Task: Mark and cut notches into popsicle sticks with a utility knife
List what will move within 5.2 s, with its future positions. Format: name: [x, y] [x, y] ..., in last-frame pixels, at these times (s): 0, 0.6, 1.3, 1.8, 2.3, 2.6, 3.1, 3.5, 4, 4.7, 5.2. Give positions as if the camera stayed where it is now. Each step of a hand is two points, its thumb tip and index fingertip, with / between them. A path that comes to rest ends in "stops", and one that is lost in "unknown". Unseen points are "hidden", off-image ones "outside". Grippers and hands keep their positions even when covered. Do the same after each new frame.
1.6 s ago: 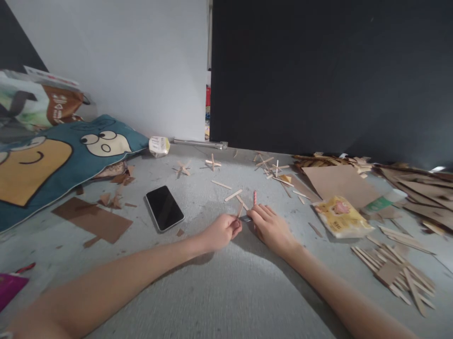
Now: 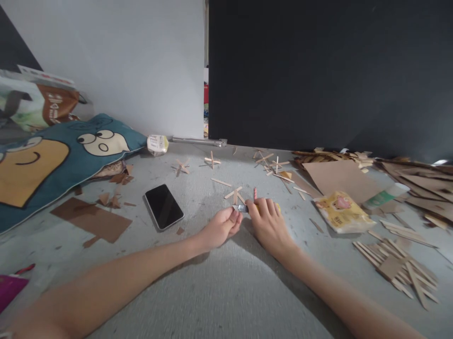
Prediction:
yellow and black utility knife: [246, 209] [256, 204] [261, 205] [256, 221] [258, 210] [269, 201] [265, 196] [254, 206] [252, 208] [255, 213] [256, 211]
wooden popsicle stick: [235, 203] [235, 203] [242, 213] [242, 219] [232, 202] [233, 201] [233, 200] [233, 194] [232, 191] [243, 204] [243, 200]
left hand: [244, 209]/[238, 223] [243, 209]/[243, 218] [244, 223]/[245, 228] [246, 220]/[238, 227] [235, 198]/[230, 211] [235, 205]/[230, 221] [236, 198]/[237, 213] [234, 196]/[237, 208] [233, 195]/[232, 204] [242, 207]/[237, 219] [243, 208]/[240, 214]
right hand: [253, 212]/[244, 205] [259, 208]/[253, 195] [244, 207]/[246, 217] [250, 223]/[254, 232] [245, 212]/[254, 219] [254, 201]/[261, 213] [259, 200]/[258, 195] [255, 210]/[243, 200] [251, 212]/[242, 203] [257, 216]/[244, 205] [259, 213]/[245, 202]

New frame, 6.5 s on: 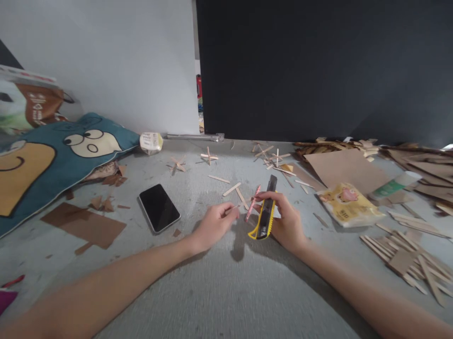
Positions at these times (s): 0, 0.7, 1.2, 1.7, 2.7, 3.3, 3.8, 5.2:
yellow and black utility knife: [265, 213] [259, 234] [271, 200] [254, 213] [254, 217] [253, 216] [252, 214] [251, 211]
wooden popsicle stick: [233, 207] [232, 203] [229, 196] [241, 208] [242, 210] [243, 210] [241, 206] [238, 202]
left hand: [241, 209]/[234, 220] [242, 205]/[239, 213] [235, 198]/[235, 209] [242, 207]/[238, 222] [246, 215]/[242, 229] [245, 213]/[241, 229] [246, 213]/[242, 227] [243, 209]/[237, 222]
right hand: [256, 208]/[259, 200] [247, 226]/[243, 216] [267, 204]/[271, 191] [254, 219]/[239, 205] [258, 220]/[241, 209] [257, 219]/[240, 208] [253, 217]/[241, 209] [252, 211]/[246, 213]

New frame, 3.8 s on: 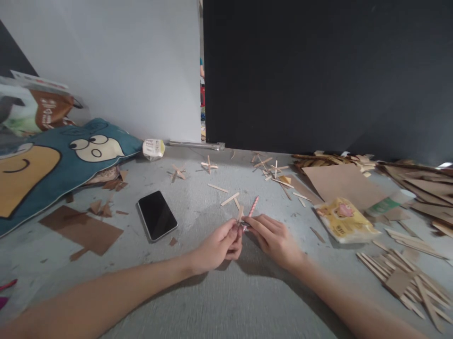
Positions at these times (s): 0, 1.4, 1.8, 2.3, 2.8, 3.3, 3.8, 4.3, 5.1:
yellow and black utility knife: [249, 226] [248, 222] [247, 222] [247, 221] [254, 226] [259, 220] [259, 221] [259, 221] [248, 223]
left hand: [243, 225]/[239, 238] [240, 220]/[234, 233] [241, 220]/[236, 232] [241, 221]/[237, 236] [243, 223]/[238, 236] [243, 224]/[242, 237] [244, 224]/[241, 237] [243, 225]/[242, 237] [234, 218]/[234, 231]
right hand: [251, 229]/[239, 220] [250, 222]/[244, 224] [248, 221]/[244, 227] [247, 220]/[253, 234] [244, 220]/[258, 237] [239, 220]/[245, 226] [241, 222]/[245, 230] [242, 221]/[245, 230] [248, 224]/[239, 221]

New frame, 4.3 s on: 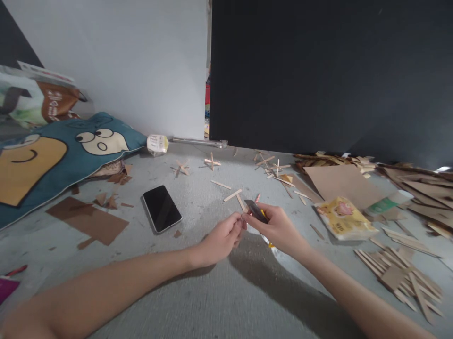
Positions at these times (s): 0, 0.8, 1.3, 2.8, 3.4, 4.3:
yellow and black utility knife: [261, 216] [250, 217] [249, 217] [249, 220] [249, 220] [248, 215]
wooden popsicle stick: [243, 217] [237, 206] [239, 209] [244, 213] [246, 212] [240, 208]
left hand: [246, 219]/[245, 231] [238, 211]/[237, 225] [240, 214]/[239, 226] [244, 218]/[241, 231] [246, 219]/[242, 230] [245, 216]/[240, 226]
right hand: [245, 215]/[248, 224] [251, 218]/[242, 215] [253, 218]/[241, 211] [251, 222]/[241, 219] [251, 220]/[245, 223] [247, 217]/[241, 214]

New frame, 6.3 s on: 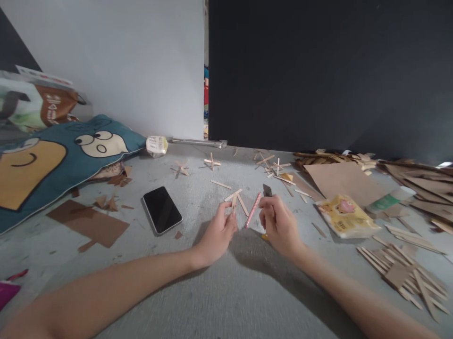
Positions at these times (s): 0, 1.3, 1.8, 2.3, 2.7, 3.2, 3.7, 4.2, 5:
yellow and black utility knife: [268, 204] [252, 218] [284, 230] [277, 234] [275, 229] [270, 235] [267, 239] [266, 239] [270, 241]
left hand: [238, 212]/[238, 212] [239, 209]/[224, 214] [238, 211]/[228, 214] [237, 208]/[231, 213] [232, 201]/[222, 204] [232, 200]/[227, 205] [238, 213]/[234, 205] [239, 214]/[234, 205] [239, 222]/[236, 212]
right hand: [265, 207]/[258, 207] [257, 213]/[251, 202] [263, 212]/[255, 207] [254, 219]/[249, 218] [255, 215]/[252, 209] [253, 225]/[250, 218] [253, 230]/[243, 216] [253, 232]/[243, 218] [251, 231]/[244, 223]

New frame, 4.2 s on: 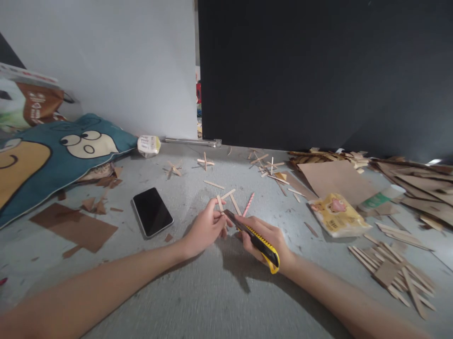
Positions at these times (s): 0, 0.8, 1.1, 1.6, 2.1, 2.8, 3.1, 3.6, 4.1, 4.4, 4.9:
yellow and black utility knife: [258, 241] [262, 243] [260, 246] [262, 247] [263, 247] [266, 237] [275, 218] [261, 184] [253, 197] [251, 200] [249, 203]
wooden popsicle stick: [222, 209] [224, 212] [225, 212] [226, 212] [228, 216] stops
left hand: [231, 216]/[227, 207] [231, 224]/[229, 213] [235, 224]/[230, 212] [227, 228]/[233, 213] [227, 228]/[233, 215] [228, 224]/[234, 208] [232, 226]/[234, 212] [235, 227]/[231, 209] [236, 227]/[233, 214] [235, 226]/[232, 217] [233, 226]/[230, 216]
right hand: [245, 234]/[234, 220] [243, 233]/[236, 225] [245, 235]/[238, 225] [247, 236]/[240, 226] [248, 234]/[241, 223] [250, 225]/[250, 218] [261, 208]/[256, 209] [246, 166]/[256, 180] [239, 179]/[251, 200] [237, 181]/[248, 202] [238, 183]/[245, 206]

